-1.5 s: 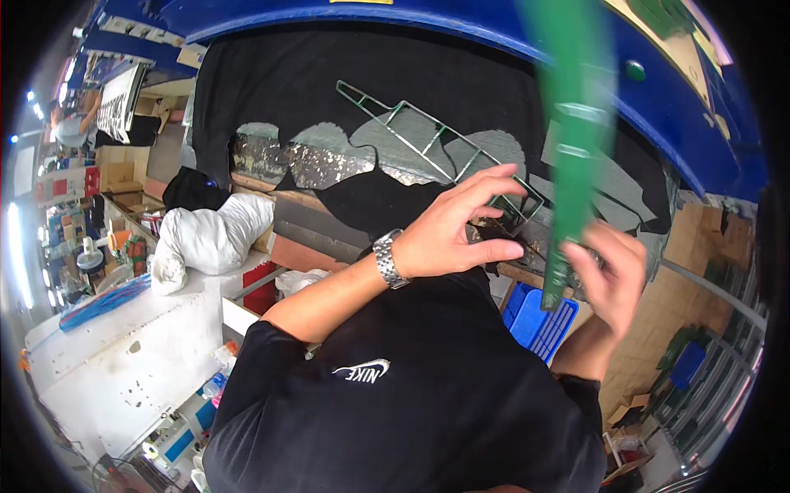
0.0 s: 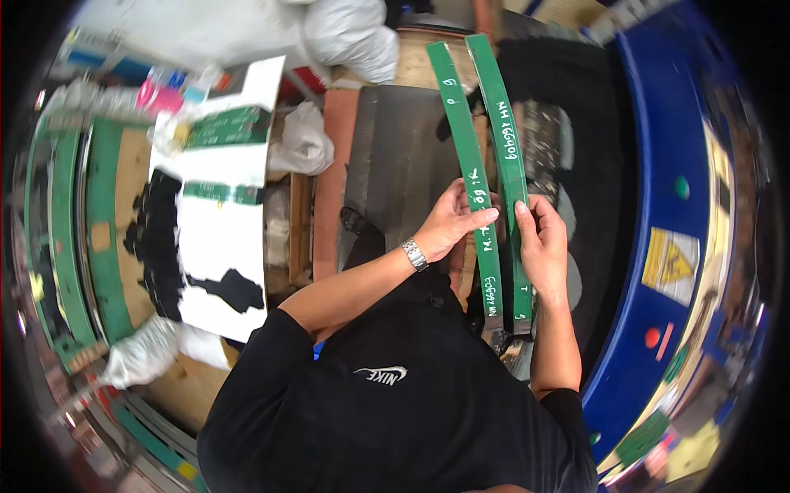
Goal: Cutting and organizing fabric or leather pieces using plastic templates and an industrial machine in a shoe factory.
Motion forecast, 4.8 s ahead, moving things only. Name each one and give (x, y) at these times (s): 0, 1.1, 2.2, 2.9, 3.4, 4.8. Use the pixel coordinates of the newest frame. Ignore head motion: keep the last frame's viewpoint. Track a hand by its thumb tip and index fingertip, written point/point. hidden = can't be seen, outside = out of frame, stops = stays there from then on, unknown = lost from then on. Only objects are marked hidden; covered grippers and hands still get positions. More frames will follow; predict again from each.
green metal cutting die: (512, 179) (228, 160) (222, 174) stops
green metal cutting die: (476, 185) (230, 169) (219, 182) stops
green metal cutting die marked T: (226, 131) (226, 131) (226, 131) (223, 133) (222, 133) (212, 140)
left hand: (494, 214)/(486, 183) (232, 211)/(244, 214) (224, 140)/(232, 148) (227, 133)/(232, 137) (228, 131)/(230, 134) (227, 141)/(224, 140)
right hand: (521, 206)/(514, 208) (239, 164)/(240, 163) (231, 113)/(234, 111) (198, 130)/(195, 128) (203, 133)/(208, 127) (378, 143)/(388, 138)

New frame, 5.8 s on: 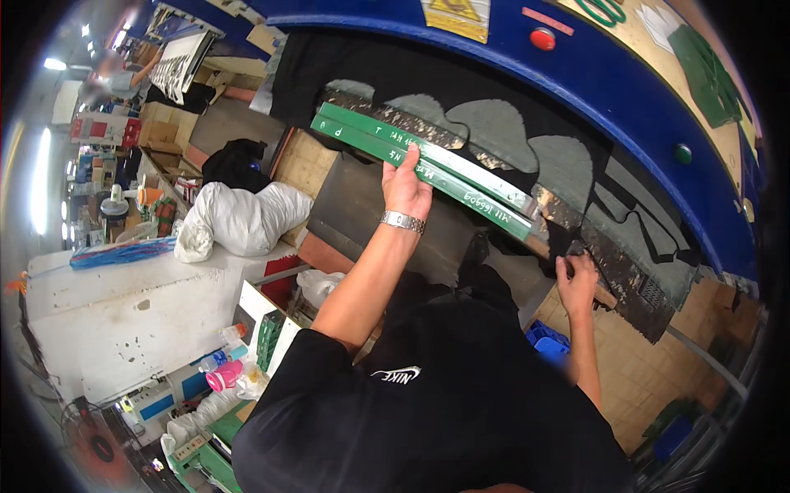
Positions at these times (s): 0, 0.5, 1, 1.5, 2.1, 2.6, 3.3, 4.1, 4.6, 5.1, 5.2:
green metal cutting die marked T: (432, 153) (427, 172) (438, 184) (449, 171) (441, 186) (430, 185) (441, 184) (441, 184) (441, 184) (432, 176) (437, 176)
large black fabric sheet: (481, 92) (481, 92) (481, 92) (481, 92) (481, 92) (481, 92) (451, 91) (438, 99) (446, 101) (445, 109) (449, 107)
left hand: (412, 146)/(403, 140) (413, 150)/(407, 145) (417, 165)/(428, 169) (398, 164)/(415, 175) (388, 161)/(399, 172) (351, 154)/(364, 169) (280, 129)/(263, 133) (262, 126)/(253, 136) (263, 132)/(252, 140) (265, 132)/(253, 132) (275, 128)/(261, 123)
right hand: (561, 258)/(568, 260) (568, 215)/(572, 219) (539, 184)/(541, 183) (557, 195)/(560, 190) (540, 215)/(545, 214) (526, 190)/(526, 196) (610, 181)/(619, 202) (616, 200)/(621, 213) (611, 215)/(618, 224) (471, 163)/(478, 165) (475, 166)/(482, 168)

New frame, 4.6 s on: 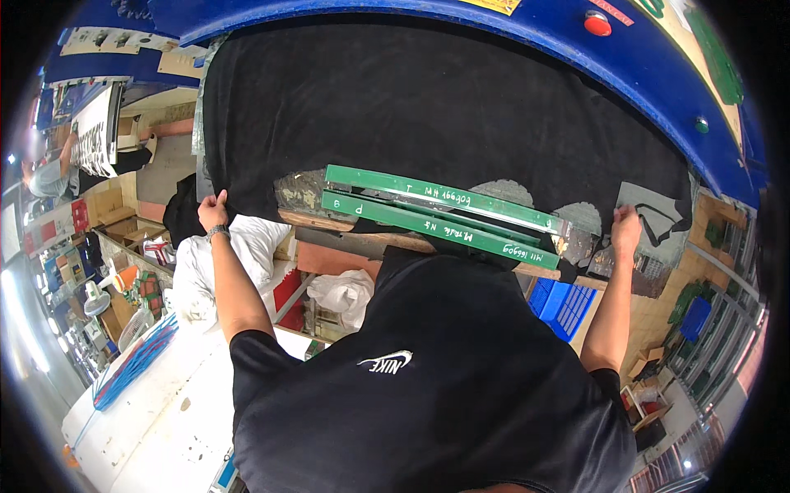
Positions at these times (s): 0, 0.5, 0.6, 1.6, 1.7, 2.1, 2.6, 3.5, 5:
green metal cutting die marked T: (442, 195) (434, 192) (440, 190) (419, 138) stops
green metal cutting die marked P: (438, 228) (438, 228) (438, 228) (438, 228) (438, 228) (438, 228) (438, 228) (441, 225) (479, 84)
left hand: (225, 189)/(218, 202) (229, 192)/(215, 194) (240, 186)/(222, 184) (315, 159)/(294, 140) (314, 158)/(294, 138) (307, 157)/(290, 138) (302, 154)/(285, 137) (456, 240)/(455, 226) (311, 116)/(312, 105)
right hand: (615, 205)/(621, 212) (501, 211)/(504, 206) (504, 212)/(508, 208) (496, 175)/(495, 149) (516, 177)/(524, 138) (522, 176)/(530, 140) (525, 185)/(530, 147) (576, 202)/(585, 184) (576, 165)/(576, 101)

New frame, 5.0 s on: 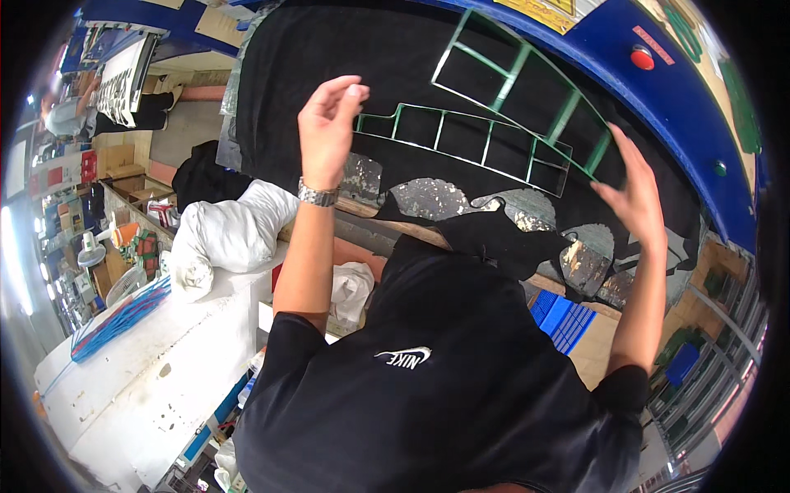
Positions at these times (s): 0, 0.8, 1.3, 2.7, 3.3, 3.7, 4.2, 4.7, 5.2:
green metal cutting die marked T: (459, 136) (459, 136) (459, 136) (459, 136) (459, 136) (459, 136) (430, 109) (495, 219) (485, 215)
green metal cutting die marked P: (525, 92) (491, 96) (505, 105) hidden hidden (496, 59) stops
worn gray cutting board: (469, 154) (469, 154) (469, 154) (520, 87) (515, 87) (466, 145) stops
long black cut fabric strip: hidden hidden hidden hidden hidden hidden hidden (432, 119) (461, 82)
left hand: (361, 90)/(362, 80) (384, 101)/(380, 89) (395, 92)/(389, 83) (457, 113)/(458, 90) (455, 120)/(456, 91) (404, 121)/(402, 111) (335, 104)/(338, 97) (369, 78)/(351, 41) (469, 87)/outside
right hand: (603, 185)/(612, 124) (589, 123)/(591, 105) (610, 158)/(610, 152) (592, 170)/(601, 160) (589, 181)/(599, 170) (548, 153)/(557, 140) (496, 155)/(499, 145) (519, 256)/(523, 255) (466, 87)/(488, 75)

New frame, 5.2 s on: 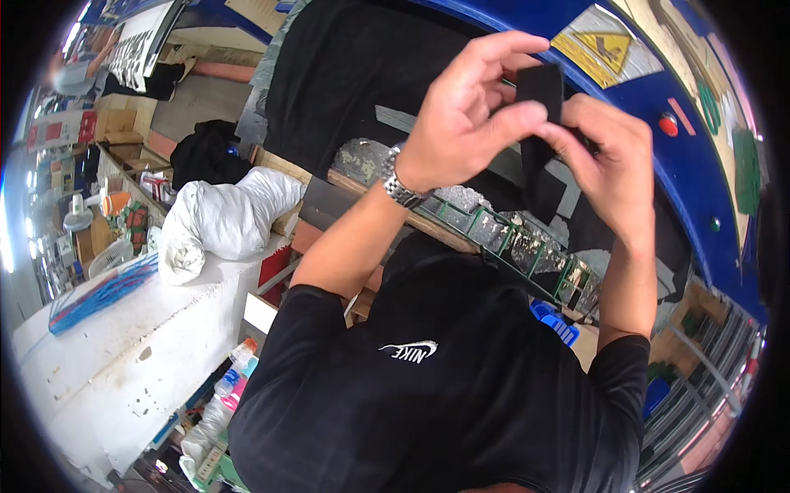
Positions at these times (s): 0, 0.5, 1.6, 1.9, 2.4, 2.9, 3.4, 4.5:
green metal cutting die marked P: (548, 101) (548, 101) (562, 177) (564, 213) (556, 205) stops
long black cut fabric strip: (538, 129) (405, 127) hidden hidden hidden hidden hidden (383, 111)
long black cut fabric strip: hidden hidden (527, 114) (524, 125) (515, 122) (483, 120) (367, 150) (392, 106)
left hand: (547, 138)/(539, 49) (384, 219)/(387, 197) (463, 87)/(446, 74) (462, 83)/(444, 69) (453, 82)/(443, 79) (473, 90)/(483, 76) (260, 191)/(268, 185) (337, 231)/(338, 230)
right hand: (538, 133)/(559, 128) outside (574, 221)/(590, 163) (562, 226)/(575, 183) (583, 176)/(593, 168) (530, 150)/(523, 115) (457, 111)/(448, 107) (413, 36)/(424, 28)

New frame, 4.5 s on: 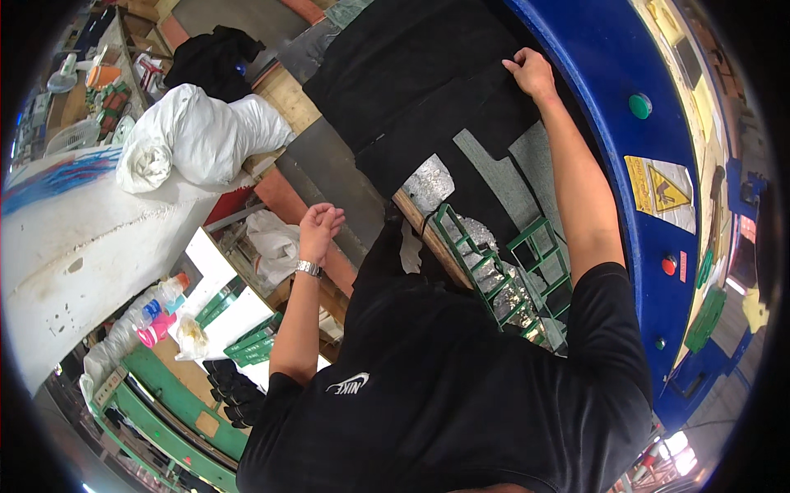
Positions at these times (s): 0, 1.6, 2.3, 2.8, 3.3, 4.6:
green metal cutting die marked T: (484, 271) (484, 271) (484, 271) (484, 271) (484, 271) (534, 284)
green metal cutting die marked P: (546, 271) (546, 271) (546, 271) (546, 271) (546, 271) (579, 275)
long black cut fabric strip: (432, 111) (229, 320) (309, 368) (314, 367) hidden hidden
long black cut fabric strip: (438, 108) (227, 323) (307, 367) (313, 366) hidden hidden
left hand: (333, 207)/(333, 206) (303, 363)/(304, 353) (334, 365)/(337, 354) (369, 368)/(371, 360) (292, 336)/(295, 333) (541, 259)/(566, 240)

